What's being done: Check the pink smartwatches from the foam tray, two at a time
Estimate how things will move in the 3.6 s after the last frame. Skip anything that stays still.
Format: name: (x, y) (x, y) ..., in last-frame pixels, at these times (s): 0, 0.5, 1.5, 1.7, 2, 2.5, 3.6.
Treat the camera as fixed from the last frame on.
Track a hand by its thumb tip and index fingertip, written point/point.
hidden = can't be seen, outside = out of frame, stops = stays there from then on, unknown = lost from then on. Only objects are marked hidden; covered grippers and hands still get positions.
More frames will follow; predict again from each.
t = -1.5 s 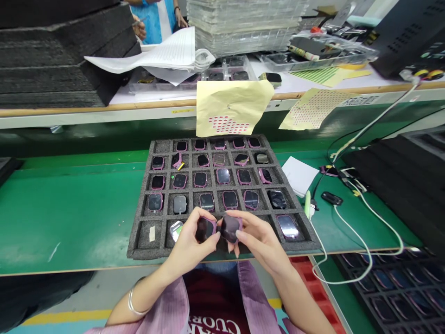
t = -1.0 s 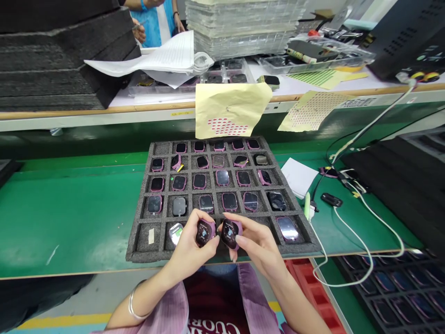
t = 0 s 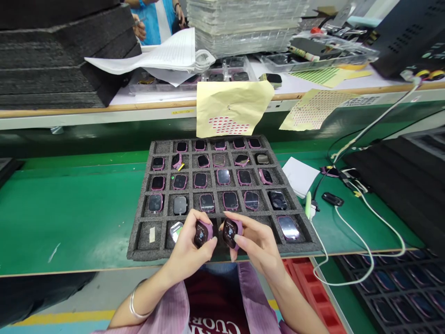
pink smartwatch: (232, 233) (234, 230) (237, 231) (233, 230) (233, 224) (235, 231) (258, 235)
left hand: (216, 234)/(207, 226) (216, 231)/(205, 223) (213, 236)/(203, 227) (212, 235)/(205, 225) (206, 228)/(210, 208) (204, 231)/(211, 211) (214, 232)/(218, 216)
right hand: (235, 236)/(226, 212) (235, 236)/(228, 211) (240, 234)/(232, 210) (235, 233)/(228, 209) (240, 223)/(230, 206) (238, 227)/(230, 205) (264, 231)/(250, 211)

